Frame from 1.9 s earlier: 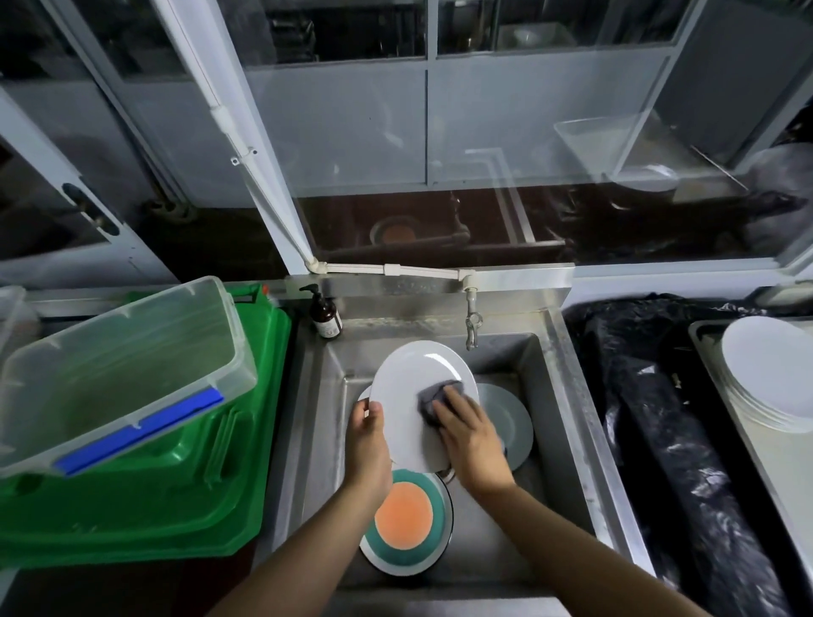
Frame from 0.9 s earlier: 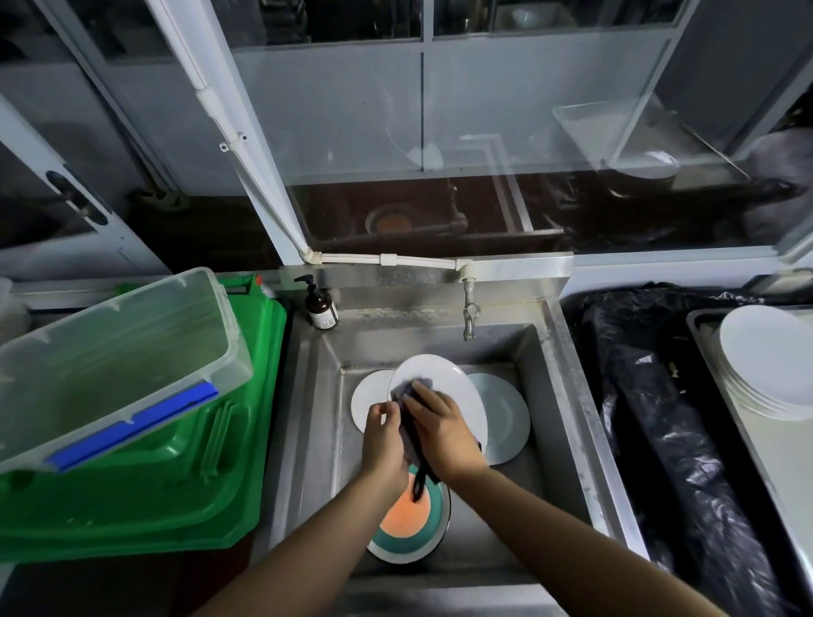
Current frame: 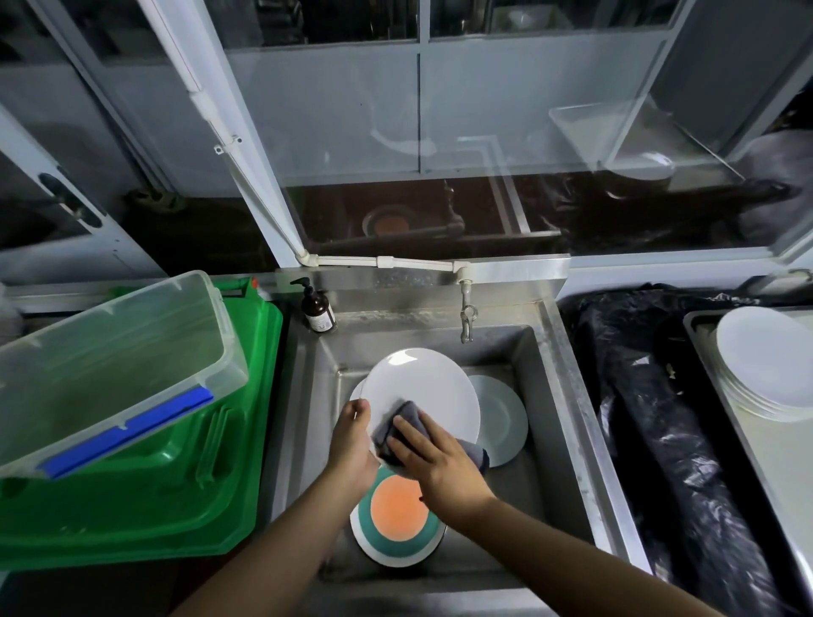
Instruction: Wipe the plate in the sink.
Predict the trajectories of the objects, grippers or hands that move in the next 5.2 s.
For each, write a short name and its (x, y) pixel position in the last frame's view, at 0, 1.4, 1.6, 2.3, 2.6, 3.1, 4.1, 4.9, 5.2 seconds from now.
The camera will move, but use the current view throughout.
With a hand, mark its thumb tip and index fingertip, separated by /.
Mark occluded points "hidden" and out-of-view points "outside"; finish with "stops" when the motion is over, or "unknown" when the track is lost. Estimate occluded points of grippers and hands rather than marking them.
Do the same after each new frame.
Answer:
white plate: (420, 407) (411, 450) (393, 433) (423, 464) (421, 461) (423, 455) (423, 447) (414, 418) (400, 419)
dark gray cleaning cloth: (405, 434) (448, 423) (426, 455) (450, 436) (442, 403) (424, 398) (444, 405) (399, 439) (430, 418)
left hand: (367, 403)/(374, 406) (359, 424)/(369, 428) (341, 419)/(349, 423) (420, 453)/(420, 462) (403, 424)/(416, 433) (386, 402)/(396, 419) (372, 395)/(387, 419) (364, 384)/(391, 412) (348, 388)/(359, 414)
right hand: (420, 480)/(391, 437) (457, 447)/(438, 430) (436, 502)/(418, 463) (458, 443)/(436, 430) (447, 403)/(428, 385) (429, 399)/(416, 384) (446, 400)/(443, 382) (411, 466)/(389, 443) (434, 444)/(421, 418)

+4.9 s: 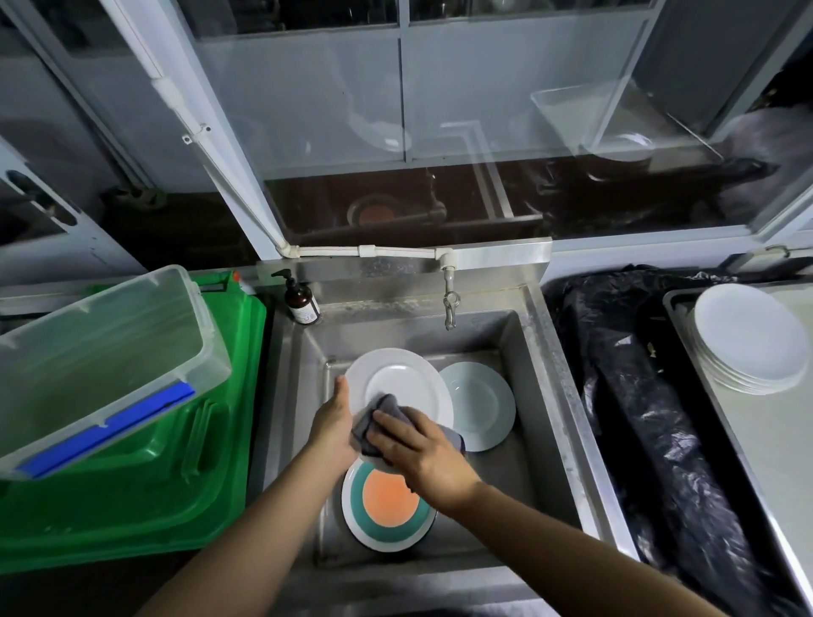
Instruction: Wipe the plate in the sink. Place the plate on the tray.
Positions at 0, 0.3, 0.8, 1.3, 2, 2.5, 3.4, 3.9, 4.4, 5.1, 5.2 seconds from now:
white plate: (398, 405) (385, 406) (381, 435) (391, 417) (382, 435) (393, 429) (472, 411) (601, 369) (711, 333) (726, 328) (725, 329)
dark gray cleaning cloth: (382, 425) (413, 404) (428, 395) (381, 435) (405, 410) (432, 436) (514, 417) (686, 386) (810, 386) outside outside
left hand: (346, 373)/(375, 400) (332, 378)/(345, 403) (319, 389)/(357, 404) (340, 384)/(368, 409) (335, 389)/(355, 411) (383, 442)/(382, 444) (475, 441)/(469, 425) (600, 389)/(589, 379) (724, 352)/(713, 334) (730, 342)/(715, 340) (734, 342)/(717, 340)
right hand: (395, 452)/(372, 429) (418, 429)/(404, 404) (430, 397)/(424, 385) (385, 454)/(368, 440) (410, 411)/(402, 394) (432, 424)/(424, 394) (509, 443)/(509, 435) (697, 426)/(681, 393) (810, 403)/(804, 379) outside outside

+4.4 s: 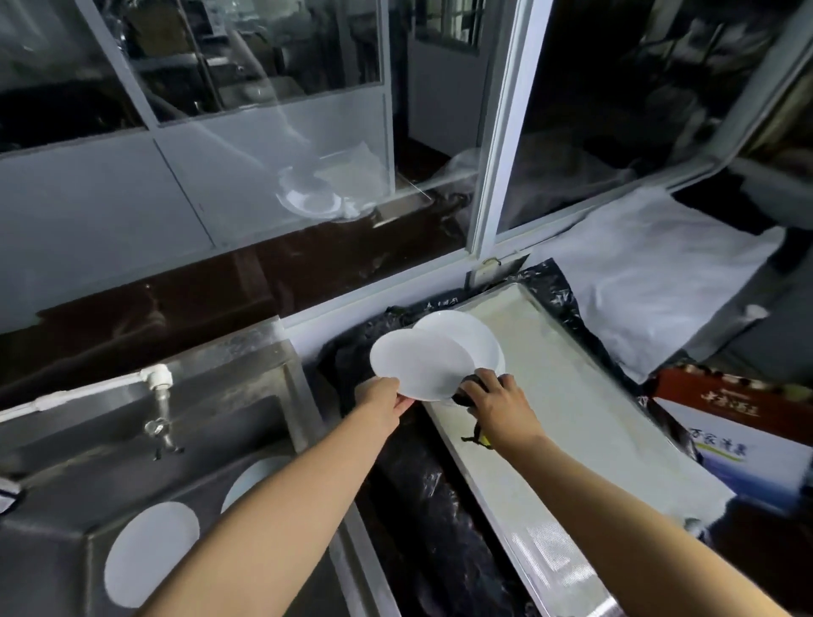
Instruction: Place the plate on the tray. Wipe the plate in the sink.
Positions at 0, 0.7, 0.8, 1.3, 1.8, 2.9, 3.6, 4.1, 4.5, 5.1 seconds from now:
white plate: (422, 364) (446, 350) (445, 350) (451, 346) stops
white plate: (151, 553) (151, 553) (151, 553) (151, 553) (151, 553) (153, 550) (124, 594) (83, 605) outside (66, 604)
dark gray cleaning cloth: (471, 397) (508, 412) (505, 412) (428, 429) (206, 522) (224, 584) (106, 585) (39, 605) (82, 551) (39, 589)
left hand: (402, 391)/(398, 375) (425, 373)/(422, 371) (426, 371)/(424, 370) (377, 411)/(381, 411) (97, 554)/(91, 563) (138, 588)/(138, 593) outside/(80, 594) outside/(21, 599) outside outside/(5, 595)
right hand: (475, 412)/(467, 391) (507, 419)/(502, 399) (505, 420)/(500, 400) (422, 435)/(418, 416) (200, 526)/(199, 506) (223, 588)/(220, 572) (99, 594)/(100, 562) outside/(31, 602) (78, 580)/(80, 540) outside/(41, 591)

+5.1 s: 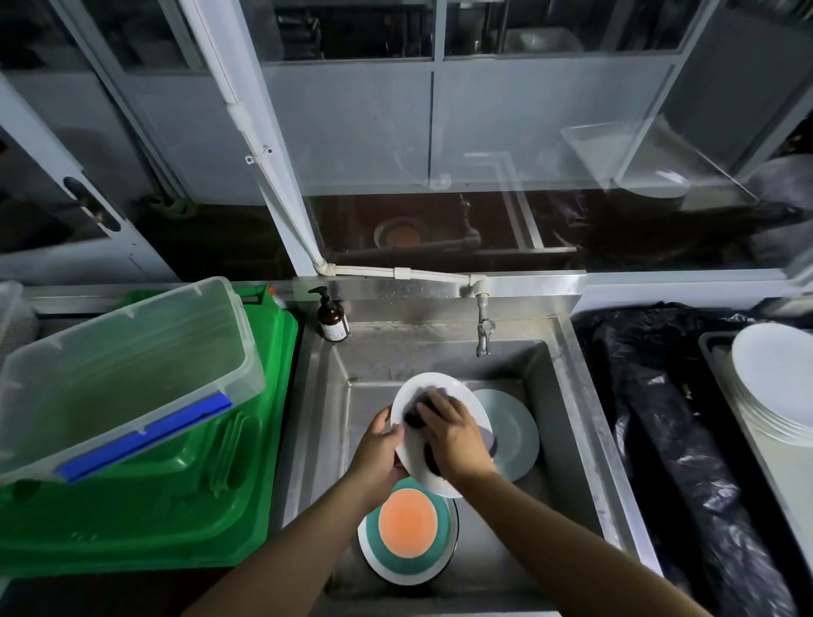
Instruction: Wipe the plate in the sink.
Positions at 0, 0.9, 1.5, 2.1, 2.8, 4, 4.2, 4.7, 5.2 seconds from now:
white plate: (441, 434) (433, 425) (425, 418) (427, 428) (438, 454) (429, 458) (434, 464) (423, 433) (412, 451)
dark gray cleaning cloth: (424, 413) (458, 417) (434, 440) (405, 459) (416, 437) (443, 440) (454, 430) (414, 468) (440, 469)
left hand: (401, 429)/(408, 406) (394, 428)/(395, 405) (383, 426)/(385, 403) (384, 430)/(389, 412) (397, 446)/(404, 427) (389, 459)/(396, 428) (393, 463)/(402, 431) (381, 438)/(386, 417) (368, 443)/(375, 428)
right hand: (425, 436)/(420, 415) (463, 428)/(455, 406) (439, 469)/(427, 443) (407, 479)/(401, 460) (420, 460)/(409, 435) (455, 453)/(439, 434) (463, 446)/(448, 424) (422, 496)/(406, 474) (448, 508)/(432, 467)

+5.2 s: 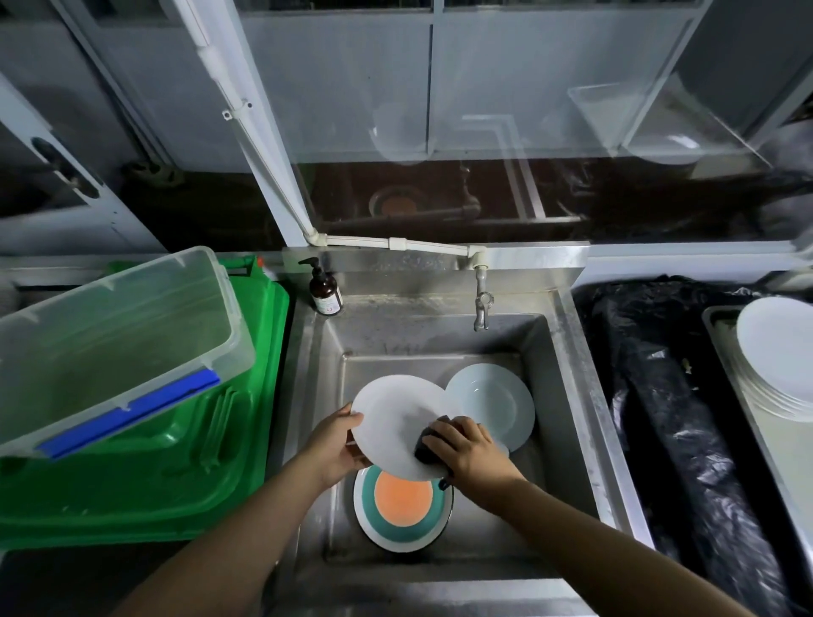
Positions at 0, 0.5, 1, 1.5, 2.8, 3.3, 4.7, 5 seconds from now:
white plate: (406, 426) (415, 450) (425, 458) (421, 451) (415, 442) (397, 434) (454, 418) (528, 415)
dark gray cleaning cloth: (434, 444) (443, 450) (424, 407) (414, 404) (410, 409) (428, 411) (486, 434) (561, 436)
left hand: (361, 418)/(369, 404) (414, 462)/(419, 453) (400, 409)/(413, 426) (373, 401)/(402, 414) (371, 401)/(392, 419) (352, 395)/(372, 407) (409, 414)/(388, 392) (493, 423)/(491, 422)
right hand: (442, 483)/(426, 442) (441, 444)/(427, 434) (420, 407)/(414, 388) (419, 406)/(404, 396) (413, 406)/(409, 390) (434, 406)/(421, 388) (492, 462)/(483, 441) (570, 447)/(562, 440)

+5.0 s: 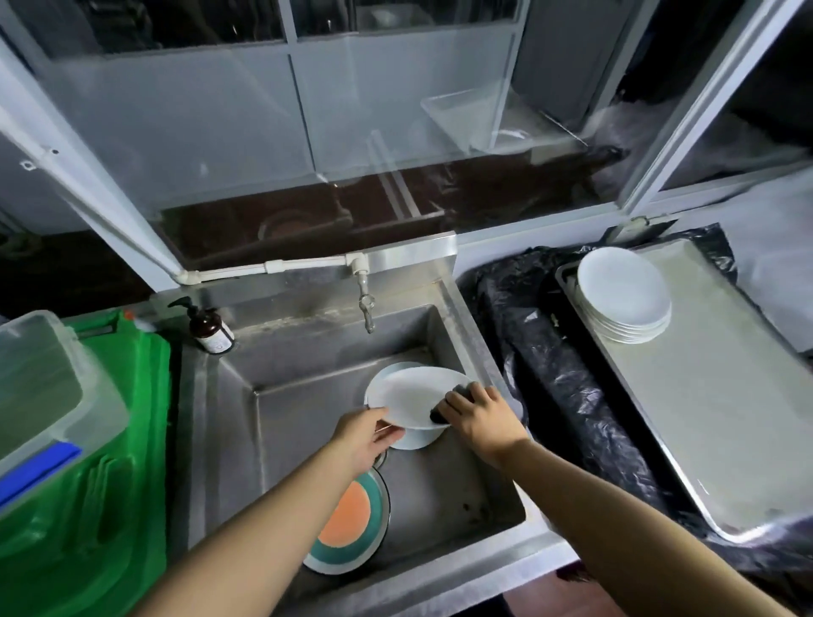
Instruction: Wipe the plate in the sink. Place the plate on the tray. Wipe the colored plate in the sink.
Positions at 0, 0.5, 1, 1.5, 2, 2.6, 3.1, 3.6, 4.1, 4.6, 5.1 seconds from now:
white plate: (423, 397) (555, 317) (600, 289) (611, 286) (614, 287) (623, 287) (623, 287) (623, 287) (623, 287) (623, 287) hidden
dark gray cleaning cloth: (451, 407) (605, 336) (670, 339) (680, 358) (670, 366) (671, 373) (666, 372) (600, 363) (432, 396) (379, 451) (365, 495)
left hand: (389, 414)/(390, 413) (542, 332)/(533, 313) (600, 296)/(586, 280) (604, 293)/(601, 293) (619, 294)/(602, 292) (640, 304)/(617, 304) (626, 320)/(619, 322) (551, 342)/(560, 339) (365, 395)/(369, 397) (299, 454)/(305, 448) (302, 527)/(286, 499)
right hand: (459, 414)/(453, 410) (621, 357)/(604, 332) (673, 364)/(671, 337) (681, 375)/(680, 354) (671, 376)/(668, 360) (674, 380)/(668, 365) (670, 376)/(662, 361) (597, 371)/(594, 354) (436, 403)/(430, 384) (379, 448)/(376, 433) (362, 505)/(358, 488)

